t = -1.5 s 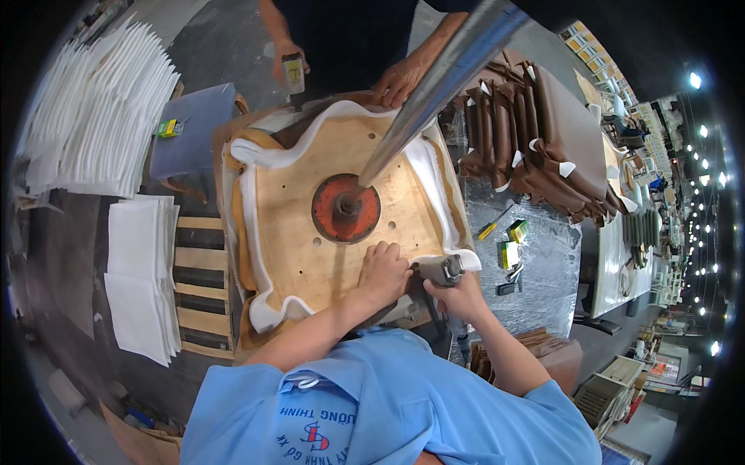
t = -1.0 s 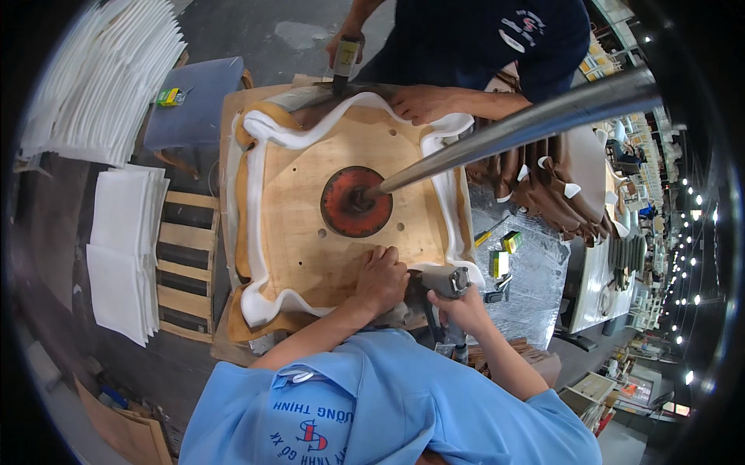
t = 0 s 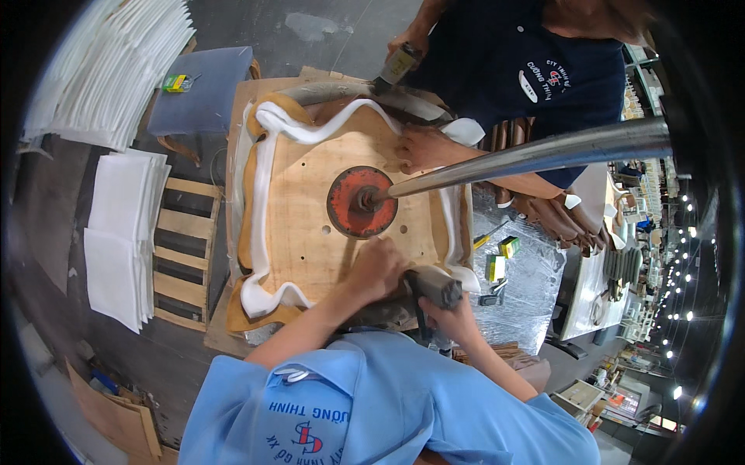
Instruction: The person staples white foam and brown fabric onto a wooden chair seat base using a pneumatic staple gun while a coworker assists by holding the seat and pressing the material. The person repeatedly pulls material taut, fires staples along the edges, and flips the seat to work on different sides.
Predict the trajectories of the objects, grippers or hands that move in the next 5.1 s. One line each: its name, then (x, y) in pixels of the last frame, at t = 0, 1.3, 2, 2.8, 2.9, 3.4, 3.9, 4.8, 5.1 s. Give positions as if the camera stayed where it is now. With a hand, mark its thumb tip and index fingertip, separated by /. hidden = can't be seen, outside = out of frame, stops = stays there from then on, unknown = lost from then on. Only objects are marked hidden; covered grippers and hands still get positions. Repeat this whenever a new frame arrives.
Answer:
grey pneumatic staple gun: (434, 287) (431, 303) (382, 309) (418, 335) (429, 332) (446, 295) (439, 280) (437, 290) (431, 287)
left hand: (402, 264)/(398, 264) (349, 303)/(342, 298) (357, 286)/(351, 283) (395, 282)/(390, 278) (406, 281)/(398, 272) (407, 276)/(399, 269) (410, 273)/(403, 268) (402, 276)/(396, 271) (403, 278)/(397, 274)
right hand: (420, 300)/(426, 291) (412, 311)/(427, 295) (360, 314)/(368, 308) (398, 335)/(418, 312) (410, 331)/(427, 312) (428, 299)/(433, 290) (424, 291)/(428, 288) (421, 301)/(426, 290) (414, 299)/(422, 290)

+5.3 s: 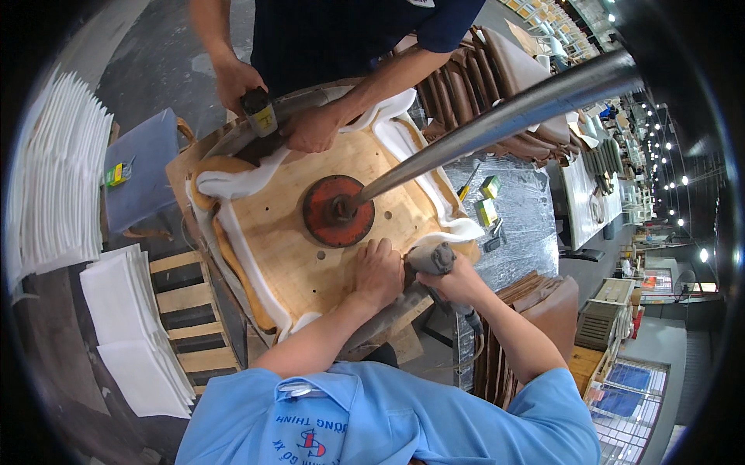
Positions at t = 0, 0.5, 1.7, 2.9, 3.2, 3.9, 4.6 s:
grey pneumatic staple gun: (430, 260) (434, 268) (425, 274) (422, 281) (417, 278) (418, 287) (415, 289)
left hand: (403, 264)/(395, 261) (397, 269)/(390, 266) (393, 274)/(389, 273) (386, 278)/(383, 279) (382, 277)/(378, 273) (382, 279)/(379, 279) (377, 282)/(373, 280)
right hand: (417, 275)/(422, 261) (422, 284)/(424, 271) (412, 290)/(415, 276) (409, 300)/(412, 286) (403, 292)/(407, 273) (404, 303)/(406, 286) (402, 303)/(404, 292)

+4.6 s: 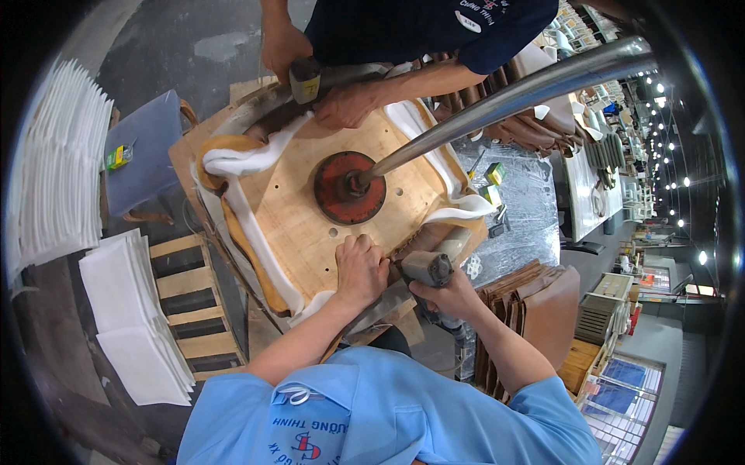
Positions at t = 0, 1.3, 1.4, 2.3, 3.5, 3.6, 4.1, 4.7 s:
grey pneumatic staple gun: (425, 270) (416, 270) (419, 272) (411, 311) (399, 290) (401, 288) (383, 277) (388, 285)
wooden chair seat with foam and brown fabric: (346, 198) (342, 202) (343, 200) (352, 208) (383, 247) stops
left hand: (386, 262)/(382, 260) (380, 263)/(379, 260) (379, 262)/(378, 259) (316, 294)/(320, 289) unknown
right hand: (412, 284)/(413, 273) (401, 286)/(405, 270) (402, 287)/(406, 273) (393, 320)/(405, 286) (382, 308)/(390, 271) (380, 304)/(390, 273) (370, 294)/(381, 260) (376, 303)/(385, 267)

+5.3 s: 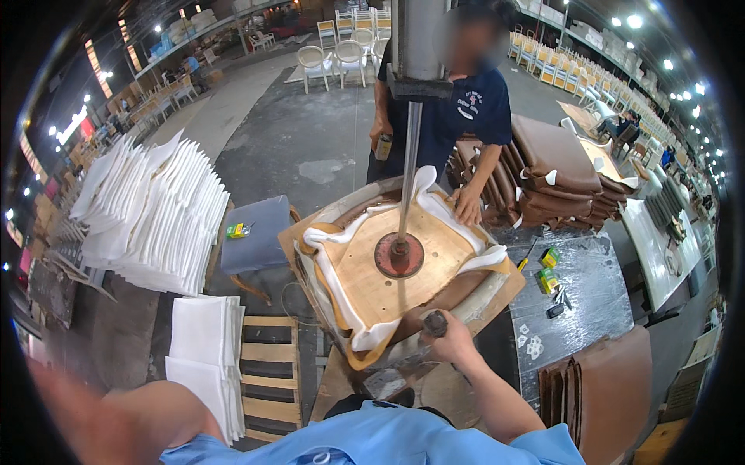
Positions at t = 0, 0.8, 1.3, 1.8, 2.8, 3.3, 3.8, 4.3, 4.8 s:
grey pneumatic staple gun: (434, 325) (502, 313) (479, 348) (477, 340) (481, 340) (473, 323) (472, 310) (473, 305) (474, 304)
wooden chair seat with foam and brown fabric: (397, 264) (398, 263) (404, 263) (398, 266) (401, 269) (409, 275) stops
left hand: (88, 426)/(57, 355) (340, 323)/(343, 316) (350, 344)/(357, 343) (447, 336)/(440, 328) (442, 334)/(436, 330) (446, 324)/(440, 325) (450, 317)/(445, 320) stops
right hand: (421, 337)/(430, 314) (484, 322)/(499, 298) (464, 357)/(473, 340) (463, 346)/(479, 328) (468, 345)/(480, 329) (459, 331)/(464, 328) (458, 319)/(462, 315) (459, 314)/(465, 312) (461, 312)/(464, 310)

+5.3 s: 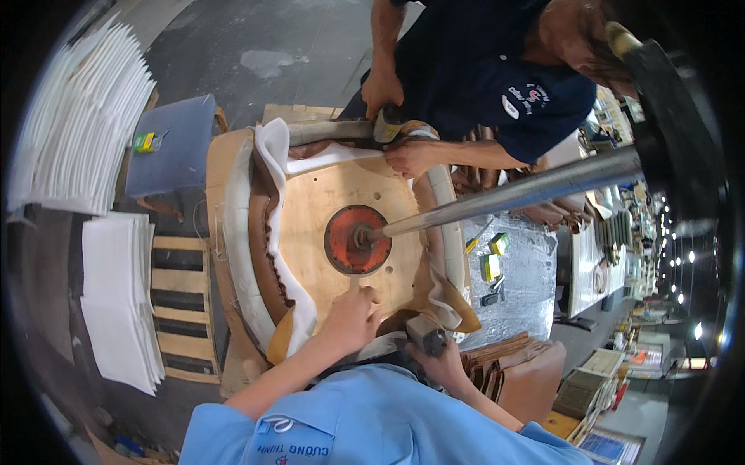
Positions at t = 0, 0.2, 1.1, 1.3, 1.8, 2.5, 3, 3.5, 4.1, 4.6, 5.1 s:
grey pneumatic staple gun: (425, 336) (419, 346) (419, 347) (397, 357) (393, 356) (377, 338) (384, 343) (430, 330) (424, 315) stops
left hand: (383, 321)/(376, 311) (357, 349)/(348, 334) (338, 342)/(328, 339) (339, 339)/(331, 336) (347, 339)/(339, 336) (348, 332)/(341, 330) (352, 329)/(347, 320) (395, 314)/(390, 308) (397, 311)/(393, 305) (392, 314)/(386, 307) (388, 317)/(385, 309)
right hand: (407, 347)/(419, 322) (402, 353)/(418, 326) (398, 354)/(417, 331) (377, 362)/(388, 345) (371, 361)/(384, 344) (356, 344)/(361, 335) (365, 350)/(374, 337) (412, 337)/(416, 329) (405, 326)/(417, 314) (407, 326)/(414, 322) (401, 325)/(410, 319)

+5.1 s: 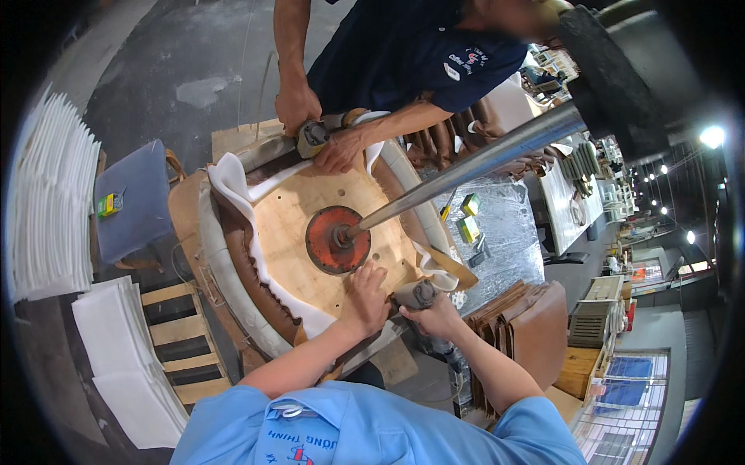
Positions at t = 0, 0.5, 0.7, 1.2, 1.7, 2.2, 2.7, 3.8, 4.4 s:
grey pneumatic staple gun: (414, 295) (411, 303) (409, 299) (404, 305) (406, 309) (401, 303) (396, 307) (413, 334) (466, 312)
left hand: (386, 305)/(381, 298) (385, 305)/(380, 301) (384, 305)/(379, 297) (380, 309)/(375, 304) (375, 309)/(370, 303) (368, 309)/(363, 307) (368, 309)/(364, 305) (355, 366)/(356, 359) (366, 365)/(364, 343)
right hand: (401, 309)/(407, 300) (397, 317)/(404, 310) (395, 312)/(403, 306) (390, 319)/(397, 313) (390, 323)/(396, 315) (388, 319)/(393, 315) (383, 321)/(389, 315) (392, 344)/(404, 316) (457, 307)/(459, 307)

